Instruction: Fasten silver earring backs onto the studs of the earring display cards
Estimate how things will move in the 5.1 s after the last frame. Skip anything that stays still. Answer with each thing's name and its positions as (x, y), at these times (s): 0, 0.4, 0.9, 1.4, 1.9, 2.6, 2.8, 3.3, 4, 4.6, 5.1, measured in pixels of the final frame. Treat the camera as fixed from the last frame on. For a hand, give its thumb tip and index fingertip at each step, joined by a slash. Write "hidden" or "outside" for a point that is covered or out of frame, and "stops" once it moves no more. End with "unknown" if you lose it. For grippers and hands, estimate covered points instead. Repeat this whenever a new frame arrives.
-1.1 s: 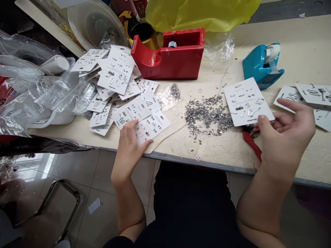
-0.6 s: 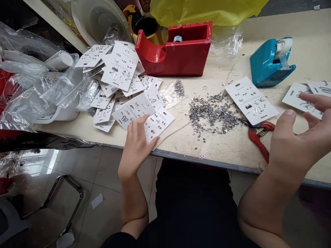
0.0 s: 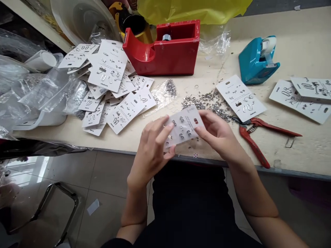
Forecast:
white earring display card: (183, 127) (207, 144) (255, 119) (249, 113) (231, 125) (212, 97) (228, 97) (245, 83) (247, 85) (248, 85) (251, 83)
left hand: (173, 144)/(174, 123) (188, 155)/(200, 146) (180, 116)/(181, 108) (181, 109)/(181, 110) (206, 139)/(202, 139) (196, 116)/(190, 121) (206, 117)/(198, 122) (213, 93)/(213, 92) (210, 102)/(213, 101) (209, 104)/(208, 105) (208, 103)/(217, 104)
right hand: (192, 128)/(191, 118) (201, 146)/(201, 145) (262, 125)/(268, 117) (253, 122)/(263, 114) (263, 126)/(238, 105) (217, 116)/(238, 91) (225, 107)/(216, 100) (240, 91)/(233, 88) (230, 108)/(227, 116) (227, 111)/(227, 119) (232, 107)/(235, 114)

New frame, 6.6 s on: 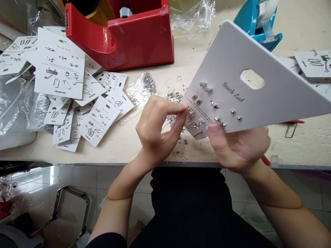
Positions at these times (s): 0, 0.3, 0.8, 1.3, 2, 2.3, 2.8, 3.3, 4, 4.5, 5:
white earring display card: (235, 86) (236, 90) (218, 137) (197, 191) (205, 170) (211, 172) (212, 166) (166, 112) (212, 80) (209, 80) (197, 80)
left hand: (195, 114)/(192, 112) (189, 110)/(197, 108) unknown
right hand: (203, 129)/(201, 121) (203, 130)/(204, 107) unknown

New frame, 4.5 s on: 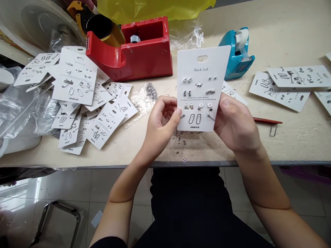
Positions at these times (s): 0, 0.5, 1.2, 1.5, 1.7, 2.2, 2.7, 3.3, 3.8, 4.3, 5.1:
white earring display card: (201, 88) (192, 89) (193, 89) (194, 89) (194, 89) (199, 91) (199, 91) (200, 90) (197, 87) (187, 78) (182, 71)
left hand: (184, 110)/(182, 108) (185, 110)/(178, 108) (184, 110)/(180, 109) (182, 109)/(181, 107) (183, 109)/(181, 108) (191, 113)/(187, 111) (190, 114)/(187, 110) (189, 113)/(186, 110) (183, 110)/(181, 111) (174, 104)/(171, 106) (170, 103)/(166, 104)
right hand: (219, 100)/(202, 104) (207, 108)/(204, 99) (205, 107)/(201, 103) (209, 104)/(205, 102) (209, 106)/(204, 100) (201, 111)/(203, 106) (204, 108)/(203, 106) (203, 110)/(202, 110) (223, 97)/(216, 85) (203, 113)/(202, 104) (197, 117)/(200, 120)

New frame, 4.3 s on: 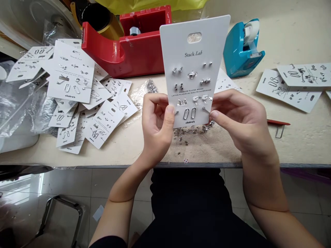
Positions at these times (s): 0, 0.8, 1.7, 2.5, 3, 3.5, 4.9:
white earring display card: (192, 76) (188, 68) (222, 55) (219, 57) (208, 65) (203, 78) hidden
left hand: (177, 104)/(174, 106) (173, 103)/(169, 104) (176, 103)/(181, 101) (191, 111)/(186, 108) (188, 108)/(180, 113) (191, 110)/(179, 117) (117, 120)/(114, 115)
right hand: (208, 114)/(207, 104) (201, 118)/(205, 121) (215, 107)/(219, 115) (215, 107)/(216, 114) (209, 110)/(211, 119) (199, 114)/(209, 120) unknown

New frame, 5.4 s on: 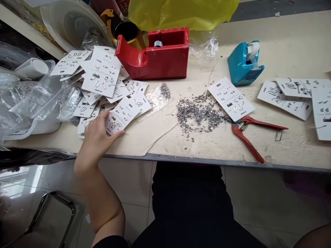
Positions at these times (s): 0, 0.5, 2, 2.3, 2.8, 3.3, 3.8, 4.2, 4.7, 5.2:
white earring display card: (122, 115) (157, 118) (198, 103) (199, 102) (200, 102) (198, 104) (193, 105) (193, 105) (191, 107) (201, 103)
left hand: (124, 130)/(110, 110) (154, 136)/(142, 112) (198, 119)/(198, 118) (199, 121)/(197, 114) (197, 120)/(198, 118) (200, 122)/(198, 116) (198, 121)/(198, 118) (199, 121)/(198, 119) (198, 121)/(195, 120) (179, 113)/(183, 109)

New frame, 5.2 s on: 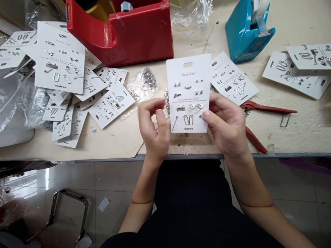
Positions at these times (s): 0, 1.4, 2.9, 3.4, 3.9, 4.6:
white earring display card: (188, 94) (193, 88) hidden hidden hidden hidden
white earring display card: (111, 105) (111, 105) (111, 105) (107, 105) (136, 126) (182, 89)
left hand: (163, 109)/(169, 101) (186, 117)/(177, 113) (108, 110)/(98, 106) (108, 122)/(77, 112) (108, 104)/(101, 101) (188, 119)/(173, 103)
right hand: (200, 110)/(196, 100) (188, 119)/(195, 103) unknown

